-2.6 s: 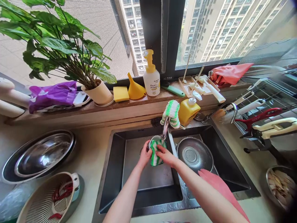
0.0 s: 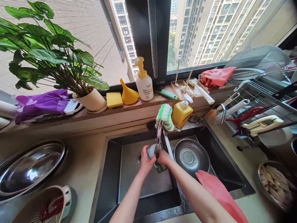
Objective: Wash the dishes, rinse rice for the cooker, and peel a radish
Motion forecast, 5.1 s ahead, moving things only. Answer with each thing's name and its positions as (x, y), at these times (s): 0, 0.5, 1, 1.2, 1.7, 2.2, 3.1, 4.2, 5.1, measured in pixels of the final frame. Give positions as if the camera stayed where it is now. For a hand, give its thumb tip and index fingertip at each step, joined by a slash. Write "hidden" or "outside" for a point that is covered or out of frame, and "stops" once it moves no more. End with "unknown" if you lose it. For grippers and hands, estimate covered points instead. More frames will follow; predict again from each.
small pale blue bowl: (153, 152) (152, 155) (154, 156) (154, 159) (155, 157) (152, 158) (154, 155) (151, 156) (152, 152)
green and white striped dishcloth: (160, 165) (156, 156) (160, 149) (160, 154) (158, 155) (159, 154) (168, 163) (152, 152) (161, 149)
left hand: (154, 155)/(149, 147) (155, 159)/(150, 150) (153, 158)/(150, 151) (152, 156)/(151, 151) (150, 155)/(150, 152) (147, 156)/(145, 151) (150, 168)/(152, 161) (160, 162)/(158, 162) (143, 151)/(147, 149)
right hand: (156, 158)/(155, 155) (155, 147)/(157, 147) (153, 163)/(150, 161) (152, 167)/(151, 166) (152, 153)/(152, 152) (157, 165)/(157, 165) (160, 153)/(163, 151) (153, 154)/(151, 147) (161, 151)/(159, 145)

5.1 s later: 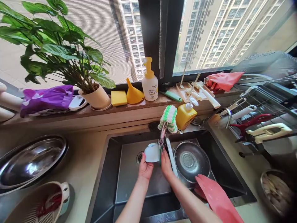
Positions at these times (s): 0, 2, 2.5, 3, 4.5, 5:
small pale blue bowl: (152, 153) hidden (153, 155) (154, 160) (154, 160) (152, 154)
green and white striped dishcloth: (161, 151) (151, 147) (161, 153) (159, 168) (152, 150) (161, 156)
right hand: (161, 152)/(159, 146) (152, 158)/(147, 155) (152, 155)/(149, 153) (161, 153)/(161, 152) (153, 153)/(151, 152) (158, 153)/(158, 151)

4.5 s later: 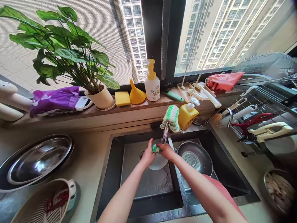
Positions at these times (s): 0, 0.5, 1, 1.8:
small pale blue bowl: (158, 159) (155, 153) (153, 148) (168, 165)
green and white striped dishcloth: (156, 149) (165, 155) (166, 172) (165, 175)
right hand: (157, 152)/(155, 151) (162, 152)/(161, 150) (161, 169)/(166, 158) (172, 182)/(174, 163)

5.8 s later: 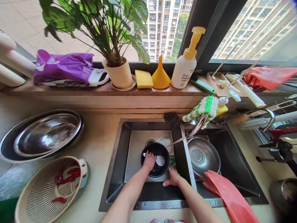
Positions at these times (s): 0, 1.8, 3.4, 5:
green and white striped dishcloth: (172, 163) (175, 145) (179, 165) (168, 145)
rice cooker pot, black inside and copper outside: (155, 159) (154, 159) (154, 159) (146, 151)
white rice paddle: (157, 159) (170, 155) outside hidden
left hand: (157, 160)/(159, 158) (174, 150)/(175, 153) (177, 170)/(174, 165) (147, 151)/(150, 151)
right hand: (165, 185)/(166, 167) (176, 148)/(174, 144) unknown

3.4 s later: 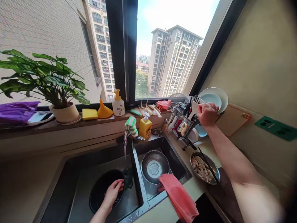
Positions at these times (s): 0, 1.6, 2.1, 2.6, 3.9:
green and white striped dishcloth: (127, 178) (125, 170) (119, 186) (130, 156) (125, 165)
rice cooker pot, black inside and copper outside: (106, 191) (93, 180) (88, 166) (105, 172) (134, 159)
left hand: (123, 182)/(123, 182) (93, 178)/(98, 178) (94, 171)/(94, 175) (85, 175)/(84, 173) (118, 164)/(116, 163)
right hand: (198, 106)/(199, 108) (125, 176)/(122, 173) (124, 188)/(123, 187) (128, 156)/(131, 158) (124, 173)/(122, 173)

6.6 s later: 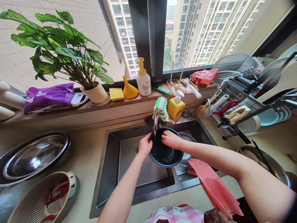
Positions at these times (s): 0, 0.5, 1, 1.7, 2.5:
green and white striped dishcloth: (163, 138) (160, 153) (161, 146) (163, 138) (161, 141)
rice cooker pot, black inside and copper outside: (166, 147) (165, 146) (165, 143) (164, 145) (158, 145)
left hand: (150, 141)/(153, 133) (149, 142)/(151, 133) (150, 142)/(150, 133) (147, 141)/(150, 131) (150, 156)/(150, 159)
right hand: (164, 142)/(164, 144) (171, 161)/(168, 159) unknown

